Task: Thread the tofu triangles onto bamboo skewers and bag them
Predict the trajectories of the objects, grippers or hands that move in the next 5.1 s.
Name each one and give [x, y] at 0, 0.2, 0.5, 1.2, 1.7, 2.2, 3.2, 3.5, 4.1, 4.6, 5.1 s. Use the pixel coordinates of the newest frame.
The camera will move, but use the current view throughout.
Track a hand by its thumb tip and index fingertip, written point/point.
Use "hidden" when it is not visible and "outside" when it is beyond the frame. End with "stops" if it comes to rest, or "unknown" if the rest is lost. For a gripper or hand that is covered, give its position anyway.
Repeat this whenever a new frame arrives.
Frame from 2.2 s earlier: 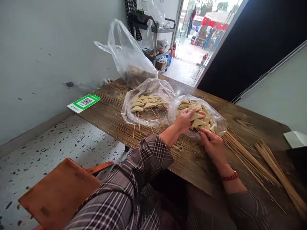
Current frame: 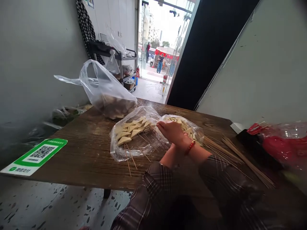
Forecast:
bamboo skewer: hidden hidden hidden [209, 140] [212, 136] [205, 133] [198, 134] stops
right hand: [157, 126]/[158, 127] [180, 122]/[178, 122] [213, 128]/[210, 128] [204, 142]/[203, 143] [213, 134]/[209, 133] [204, 134]/[199, 132] [198, 138]/[193, 133] [198, 138]/[192, 133] [197, 139]/[192, 133] [197, 138]/[191, 133] [197, 137]/[193, 135]

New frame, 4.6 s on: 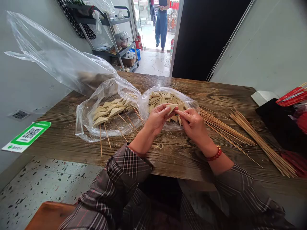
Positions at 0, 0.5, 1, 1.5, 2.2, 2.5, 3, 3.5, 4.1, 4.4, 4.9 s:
bamboo skewer: [180, 112] [180, 113] [180, 113] [180, 114] [179, 114] [180, 114] [181, 115] [179, 115] [178, 115] [177, 116] [186, 102]
tofu triangle: [172, 108] [173, 110] [173, 109] [175, 111] [175, 111] [175, 111] [176, 113] [171, 109] [175, 111] [171, 109] [187, 102]
left hand: [173, 107]/[173, 106] [176, 109]/[177, 109] [175, 106]/[175, 113] [178, 109]/[179, 115] [176, 108]/[176, 113] [175, 108]/[176, 115] [177, 109]/[176, 116] [173, 105]/[171, 111] [177, 107]/[173, 116] [175, 105]/[169, 114] [171, 105]/[174, 106]
right hand: [181, 117]/[174, 111] [180, 116]/[175, 113] [179, 116]/[176, 115] [180, 116]/[176, 116] [179, 116]/[175, 115] [180, 117]/[175, 114] [180, 116]/[176, 117] [179, 117]/[176, 118] [177, 116]/[174, 118] [177, 117]/[174, 120] [189, 110]/[185, 110]

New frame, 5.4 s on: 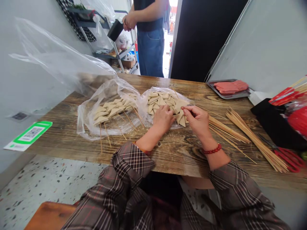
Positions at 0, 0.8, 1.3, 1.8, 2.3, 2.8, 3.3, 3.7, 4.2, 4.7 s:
bamboo skewer: [181, 105] [182, 104] [179, 105] [173, 111] [175, 111] [174, 111] [178, 106] [176, 115] [180, 106] [176, 111]
tofu triangle: [180, 105] [182, 103] [179, 105] [173, 109] [175, 109] [174, 109] [177, 106] [179, 110] [180, 104] [177, 110]
tofu triangle: hidden [170, 112] [161, 103] [159, 103] [160, 105] [162, 106] [166, 111] [169, 113] [175, 109] [172, 110]
left hand: [175, 118]/[172, 115] [171, 115]/[172, 112] [171, 110]/[166, 108] [162, 104]/[159, 102] [160, 101]/[161, 102] [165, 110]/[164, 100] [174, 117]/[172, 97] [179, 125]/[179, 101] [179, 113]/[178, 115] [161, 100]/[162, 103]
right hand: [184, 110]/[180, 109] [185, 109]/[182, 108] [183, 111]/[179, 111] [177, 115]/[174, 115] [179, 114]/[176, 114] [178, 115]/[175, 115] [180, 112]/[177, 111] [174, 117]/[172, 118] [181, 110]/[178, 110] [181, 114]/[177, 114]

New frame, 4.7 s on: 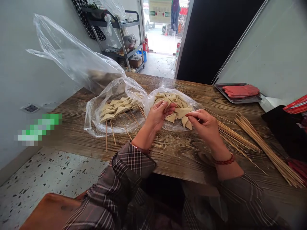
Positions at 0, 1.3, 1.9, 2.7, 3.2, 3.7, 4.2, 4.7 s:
tofu triangle: [186, 112] [187, 114] [185, 115] [183, 114] [182, 114] [178, 115] stops
tofu triangle: [165, 102] [169, 102] [171, 104] stops
left hand: [169, 101]/[170, 103] [168, 103]/[171, 103] [173, 103]/[173, 105] [176, 105]/[176, 108] [177, 105]/[177, 107] [172, 100]/[176, 104] [177, 103]/[181, 109] [176, 103]/[179, 106]
right hand: [189, 116]/[185, 116] [192, 118]/[188, 117] [190, 118]/[185, 118] [188, 118]/[184, 118] [187, 117]/[183, 117] [183, 120]/[178, 120] stops

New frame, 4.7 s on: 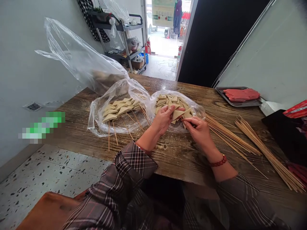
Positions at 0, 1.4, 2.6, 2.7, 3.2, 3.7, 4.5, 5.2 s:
bamboo skewer: [180, 116] [190, 108] [187, 109] [187, 110] [183, 115] [186, 113] [183, 115] [184, 115]
tofu triangle: [178, 115] [191, 111] [190, 112] [189, 113] [186, 118] [190, 115] [185, 117] [186, 117]
tofu triangle: hidden [187, 105] [185, 107] [185, 107] [180, 113] [184, 110] [179, 113] [180, 113]
tofu triangle: [174, 107] [185, 102] hidden hidden hidden hidden hidden hidden
left hand: [178, 105]/[181, 108] [174, 121]/[175, 118] [172, 105]/[169, 104] [169, 105]/[168, 104] [163, 102]/[165, 102] [166, 105]/[167, 101] [168, 105]/[170, 100] [163, 104]/[165, 98]
right hand: [184, 122]/[181, 122] [195, 115]/[191, 116] [194, 116]/[190, 117] [193, 117]/[189, 118] [190, 121]/[186, 122] [193, 118]/[190, 119] [189, 120]/[186, 122] [190, 121]/[187, 122]

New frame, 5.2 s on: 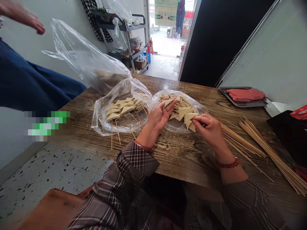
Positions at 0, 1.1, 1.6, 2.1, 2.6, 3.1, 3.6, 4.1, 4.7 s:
bamboo skewer: [187, 115] [185, 116] [184, 117] [183, 117] [182, 117] stops
tofu triangle: [189, 117] [188, 118] [186, 118] [185, 118] [184, 119] [183, 119] [183, 119] [182, 118] [180, 117]
tofu triangle: [183, 112] [182, 114] [180, 114] [180, 113] [178, 114] [178, 114] [178, 114] [178, 113] [175, 112]
tofu triangle: [168, 102] [169, 102] [170, 102] [171, 103] [171, 104] [172, 104] [173, 105] [175, 105] [172, 105]
left hand: [165, 104]/[168, 98] [168, 102]/[170, 98] [169, 103]/[171, 99] [170, 104]/[172, 100] [170, 101]/[172, 100] [169, 101]/[172, 102] [171, 102]/[174, 103] [174, 102]/[178, 102] [175, 103]/[179, 105]
right hand: [193, 121]/[190, 122] [192, 122]/[188, 123] [189, 122]/[186, 123] [188, 122]/[185, 123] [187, 123]/[184, 124] [186, 123]/[183, 125] [186, 123]/[183, 124] stops

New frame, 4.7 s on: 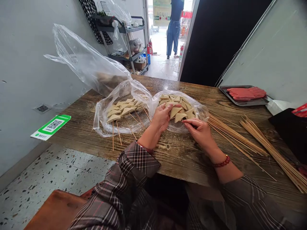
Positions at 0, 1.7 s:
bamboo skewer: [180, 117] [133, 111]
tofu triangle: [180, 117] [134, 108]
tofu triangle: [175, 112] [129, 109]
tofu triangle: [172, 105] [125, 110]
right hand: [185, 123]/[181, 123] [141, 113]/[142, 114]

